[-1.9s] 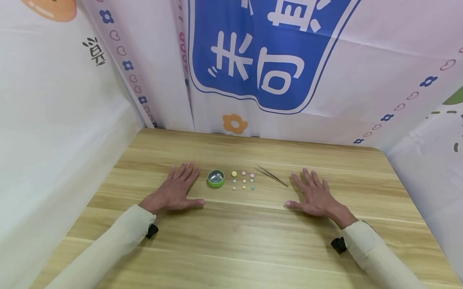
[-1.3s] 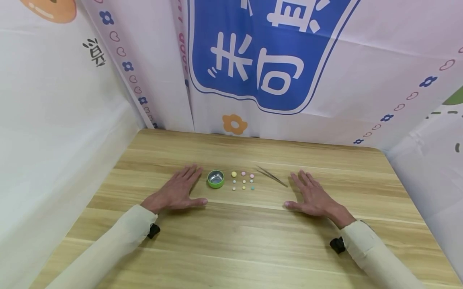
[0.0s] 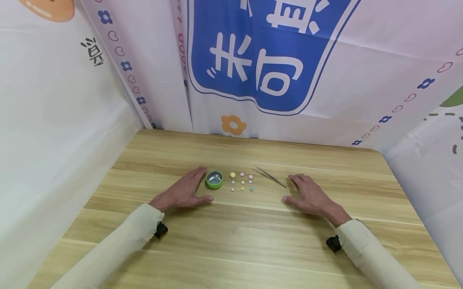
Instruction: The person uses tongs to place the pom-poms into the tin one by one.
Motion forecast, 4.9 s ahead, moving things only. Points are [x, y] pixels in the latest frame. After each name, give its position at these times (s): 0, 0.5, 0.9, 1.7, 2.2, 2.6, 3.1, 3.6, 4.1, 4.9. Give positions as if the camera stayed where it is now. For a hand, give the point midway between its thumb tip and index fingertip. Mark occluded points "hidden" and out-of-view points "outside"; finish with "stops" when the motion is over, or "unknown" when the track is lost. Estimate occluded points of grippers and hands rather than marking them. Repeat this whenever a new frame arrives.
right hand: [279, 186] [276, 184] [272, 182] [268, 179] [265, 178] [264, 178] stops

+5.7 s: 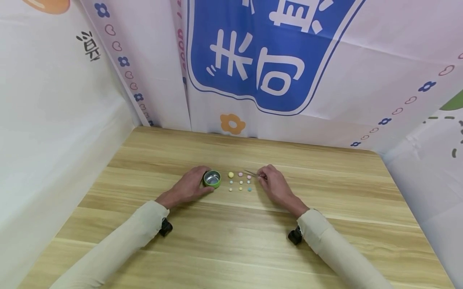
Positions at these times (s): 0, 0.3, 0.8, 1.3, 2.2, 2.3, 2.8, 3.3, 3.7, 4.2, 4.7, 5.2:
metal tweezers: [257, 175] [254, 176] [251, 177] [248, 176] [246, 177] [246, 177] [245, 177] [245, 176] [243, 175] [237, 176] [235, 178] [235, 180]
large yellow pom-pom: [231, 174] [231, 174] [231, 174] [231, 174] [230, 174] [230, 174] [229, 175] [229, 173] [226, 171] [220, 174] [219, 176] [217, 180]
right hand: [251, 176] [249, 177] [245, 179] [243, 179] [242, 179] [242, 180] [242, 180] [242, 178] [241, 177] [235, 178] stops

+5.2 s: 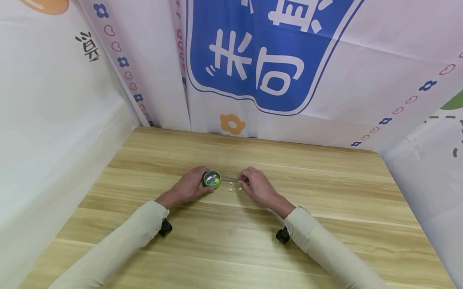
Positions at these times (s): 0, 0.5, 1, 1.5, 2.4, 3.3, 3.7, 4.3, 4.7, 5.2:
metal tweezers: [234, 180] [237, 178] [245, 177] [252, 176] [255, 176] [254, 177] [253, 176] [248, 176] [242, 175] [236, 176]
pink pom-pom: [240, 174] [240, 174] [240, 174] [240, 174] [240, 174] [239, 175] [238, 175] [232, 173] [225, 173] [219, 175]
right hand: [233, 181] [235, 179] [241, 179] [247, 178] [250, 179] [250, 179] [249, 178] [243, 177] [237, 176] [231, 177]

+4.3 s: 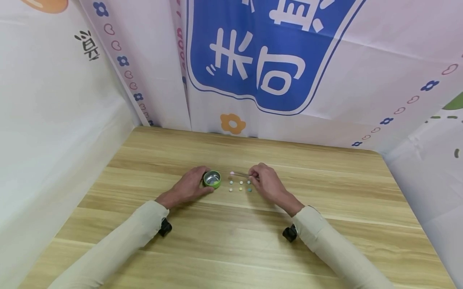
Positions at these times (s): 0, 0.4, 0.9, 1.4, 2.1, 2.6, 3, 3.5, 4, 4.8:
metal tweezers: [248, 176] [242, 175] [236, 176] [233, 178] [233, 179] [233, 180] [233, 179] [236, 179] [244, 179] [256, 179]
pink pom-pom: [232, 173] [226, 173] [220, 175] [217, 177] [217, 178] [217, 178] [217, 180] [212, 182] stops
right hand: [243, 177] [237, 176] [231, 177] [228, 179] [228, 180] [229, 180] [229, 180] [232, 180] [238, 179] [251, 180]

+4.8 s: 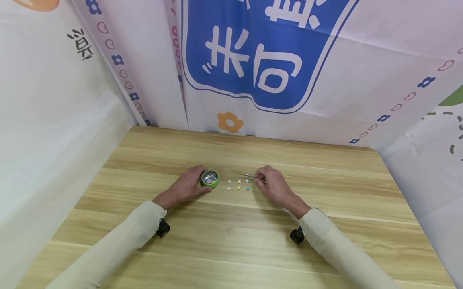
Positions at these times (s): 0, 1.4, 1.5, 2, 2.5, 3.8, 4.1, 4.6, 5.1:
pink pom-pom: [247, 175] [247, 175] [247, 175] [248, 175] [248, 175] [244, 175] [242, 174] [235, 173] [232, 175]
right hand: [249, 179] [259, 181] [259, 181] [260, 182] [259, 181] [255, 180] [253, 179] [247, 178] [243, 179]

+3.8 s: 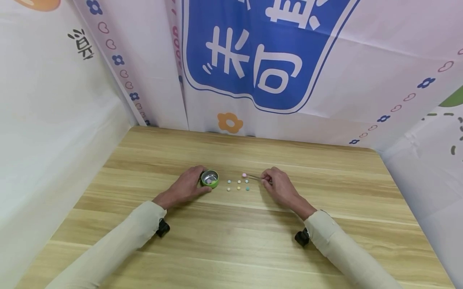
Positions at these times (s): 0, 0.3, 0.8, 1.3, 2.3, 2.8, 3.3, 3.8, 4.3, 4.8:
metal tweezers: [260, 177] [258, 177] [252, 177] [248, 177] [238, 179] [234, 179] [232, 180] [233, 180] [236, 180] [241, 181]
pink pom-pom: [244, 175] [242, 174] [235, 173] [232, 175] [220, 176] [216, 177] [214, 180] stops
right hand: [255, 181] [253, 180] [247, 178] [243, 179] [233, 180] [229, 180] [228, 181] [230, 181] [233, 181] [236, 182]

